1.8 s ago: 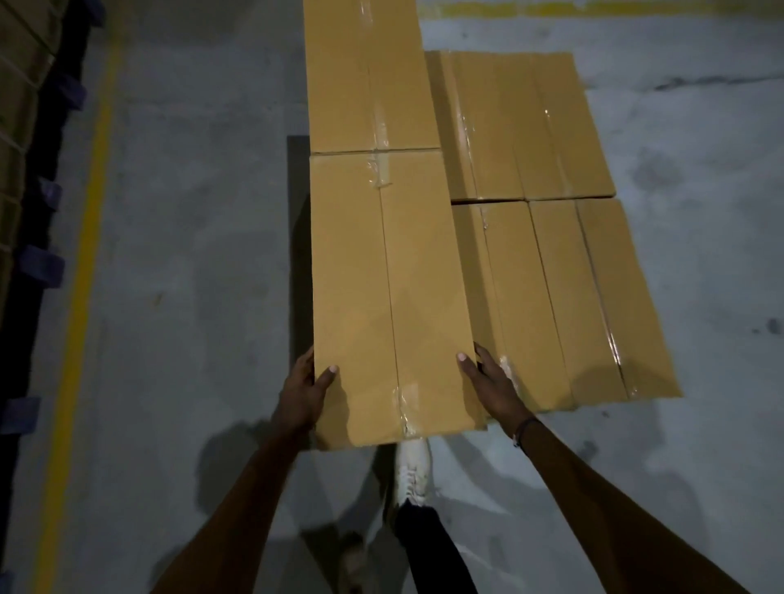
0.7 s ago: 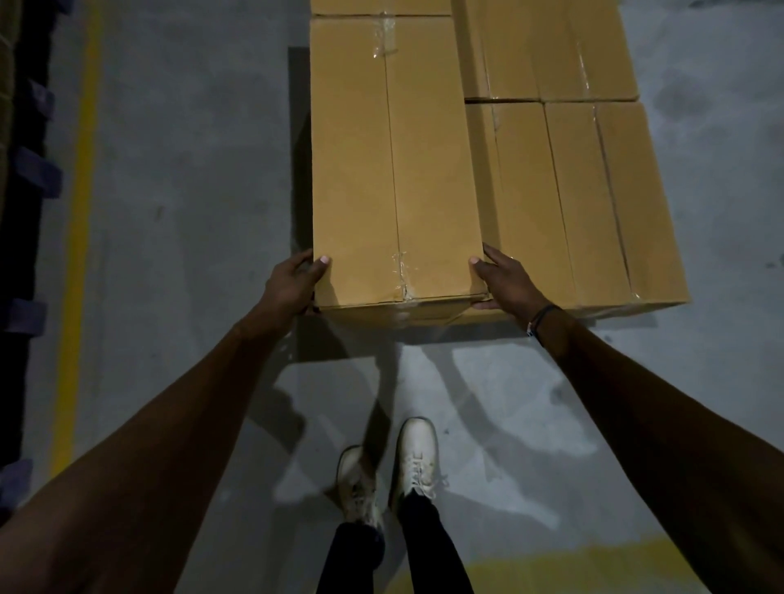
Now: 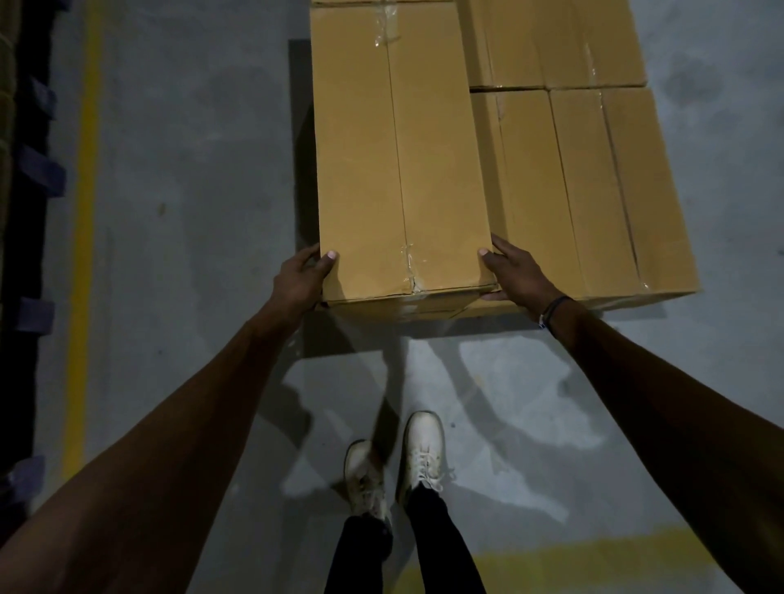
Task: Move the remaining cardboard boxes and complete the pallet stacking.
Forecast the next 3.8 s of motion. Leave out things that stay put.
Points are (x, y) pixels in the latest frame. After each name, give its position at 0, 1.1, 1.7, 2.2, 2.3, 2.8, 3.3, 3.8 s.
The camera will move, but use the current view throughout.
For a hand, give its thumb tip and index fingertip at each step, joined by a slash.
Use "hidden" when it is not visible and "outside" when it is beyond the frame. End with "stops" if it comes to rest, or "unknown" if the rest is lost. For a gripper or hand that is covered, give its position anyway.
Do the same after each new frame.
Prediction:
cardboard box with clear tape: (401, 149) (395, 131) (395, 131) (395, 131) (395, 131) hidden hidden hidden
left hand: (331, 251)/(321, 246) (447, 404)/(424, 334) unknown
right hand: (483, 249)/(487, 236) outside unknown

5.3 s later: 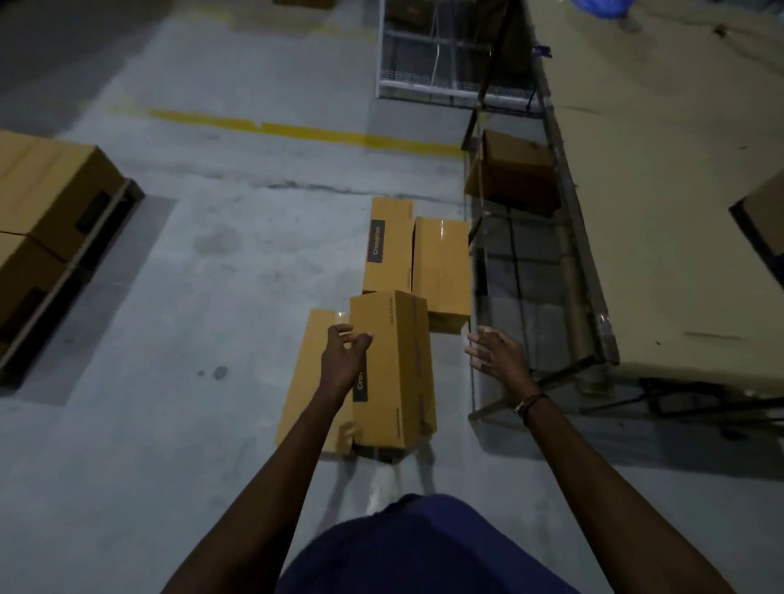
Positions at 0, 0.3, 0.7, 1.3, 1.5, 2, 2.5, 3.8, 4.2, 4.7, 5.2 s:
cardboard box with blue-lettered Crompton tape: (392, 367) (392, 367) (392, 367) (392, 367) (392, 367) (395, 368) (401, 356) (48, 553) outside outside outside
left hand: (370, 331)/(352, 327) (384, 358)/(353, 349) (402, 366)/(367, 367) (404, 361)/(377, 354) (407, 368)/(381, 356) (405, 371)/(383, 357) (388, 362)/(365, 351) outside outside outside outside
right hand: (481, 332)/(476, 332) (487, 350)/(485, 344) (478, 346)/(483, 342) (445, 355)/(450, 353) (436, 361)/(441, 358) (428, 366)/(432, 363) (431, 348)/(436, 340) (80, 480)/(71, 438) outside outside outside

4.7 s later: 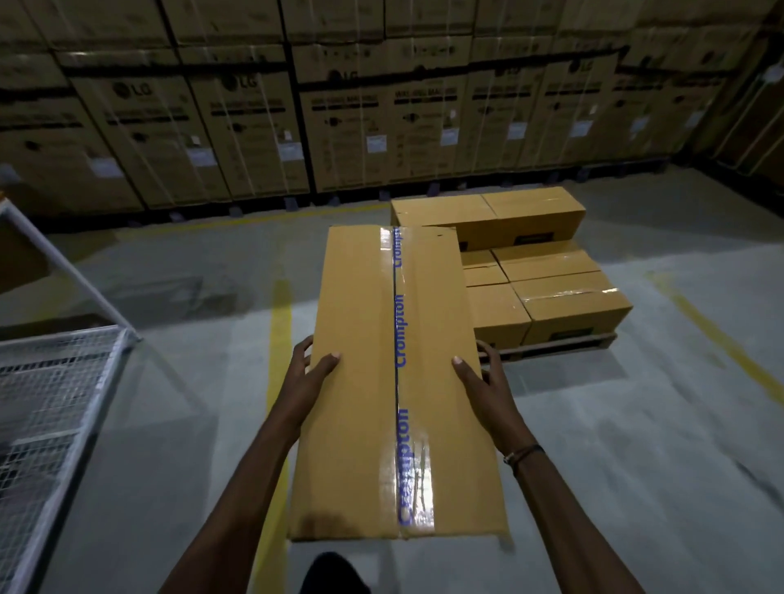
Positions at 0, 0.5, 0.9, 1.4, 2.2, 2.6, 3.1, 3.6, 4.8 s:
cardboard box with blue-lettered Crompton tape: (399, 374) (395, 249) (439, 200) (496, 176) (504, 194) (508, 225) (507, 238) (508, 231) (540, 222)
left hand: (337, 350)/(318, 334) (357, 214)/(351, 211) (415, 167)/(414, 162) (484, 146)/(480, 147) (496, 176)/(499, 179) (500, 206)/(504, 208) (498, 221)/(503, 219) stops
right hand: (456, 360)/(472, 341) (433, 233)/(452, 229) (471, 190)/(488, 192) (523, 171)/(537, 174) (517, 189)/(530, 201) (520, 227)/(531, 236) (518, 242)/(528, 252) (487, 244)/(501, 250) (530, 242)/(543, 247)

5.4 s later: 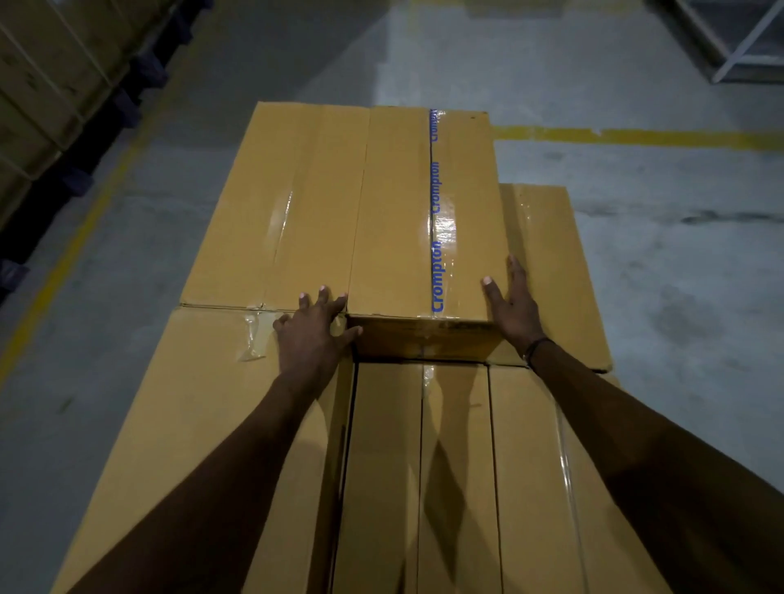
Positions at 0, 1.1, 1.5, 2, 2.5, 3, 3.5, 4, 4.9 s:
cardboard box with blue-lettered Crompton tape: (426, 216) (458, 225) stops

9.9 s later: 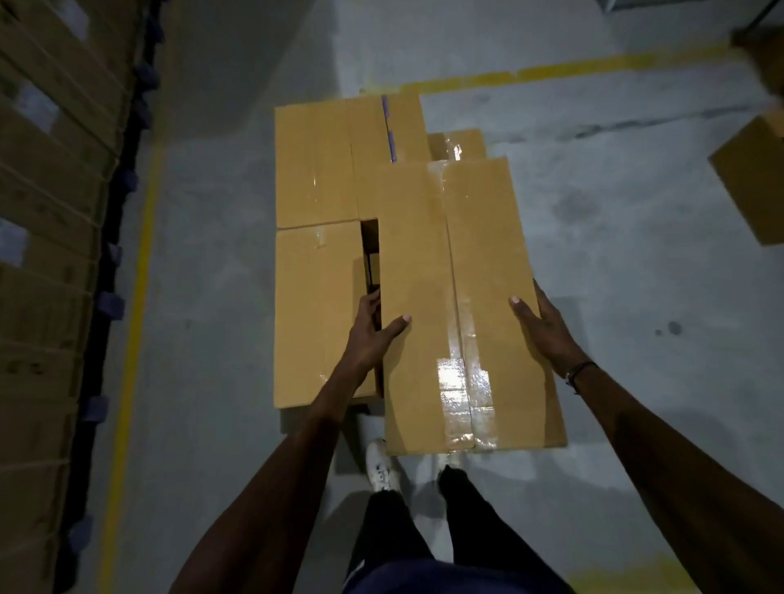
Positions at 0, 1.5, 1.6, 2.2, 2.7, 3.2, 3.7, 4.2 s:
cardboard box with clear tape: (459, 300) (415, 308) (415, 308) (414, 311) (413, 304) (419, 308) stops
left hand: (408, 318)/(383, 295) (381, 326)/(368, 312) (381, 331)/(369, 314) (392, 400)/(375, 360) (387, 395)/(375, 359) (381, 386)/(374, 356) (411, 426)/(418, 416) (705, 463)/(708, 454)
right hand: (513, 294)/(527, 275) (450, 303)/(458, 292) (451, 305)/(458, 293) (458, 364)/(470, 347) (458, 356)/(470, 341) (467, 349)/(479, 335) (626, 416)/(622, 394) outside

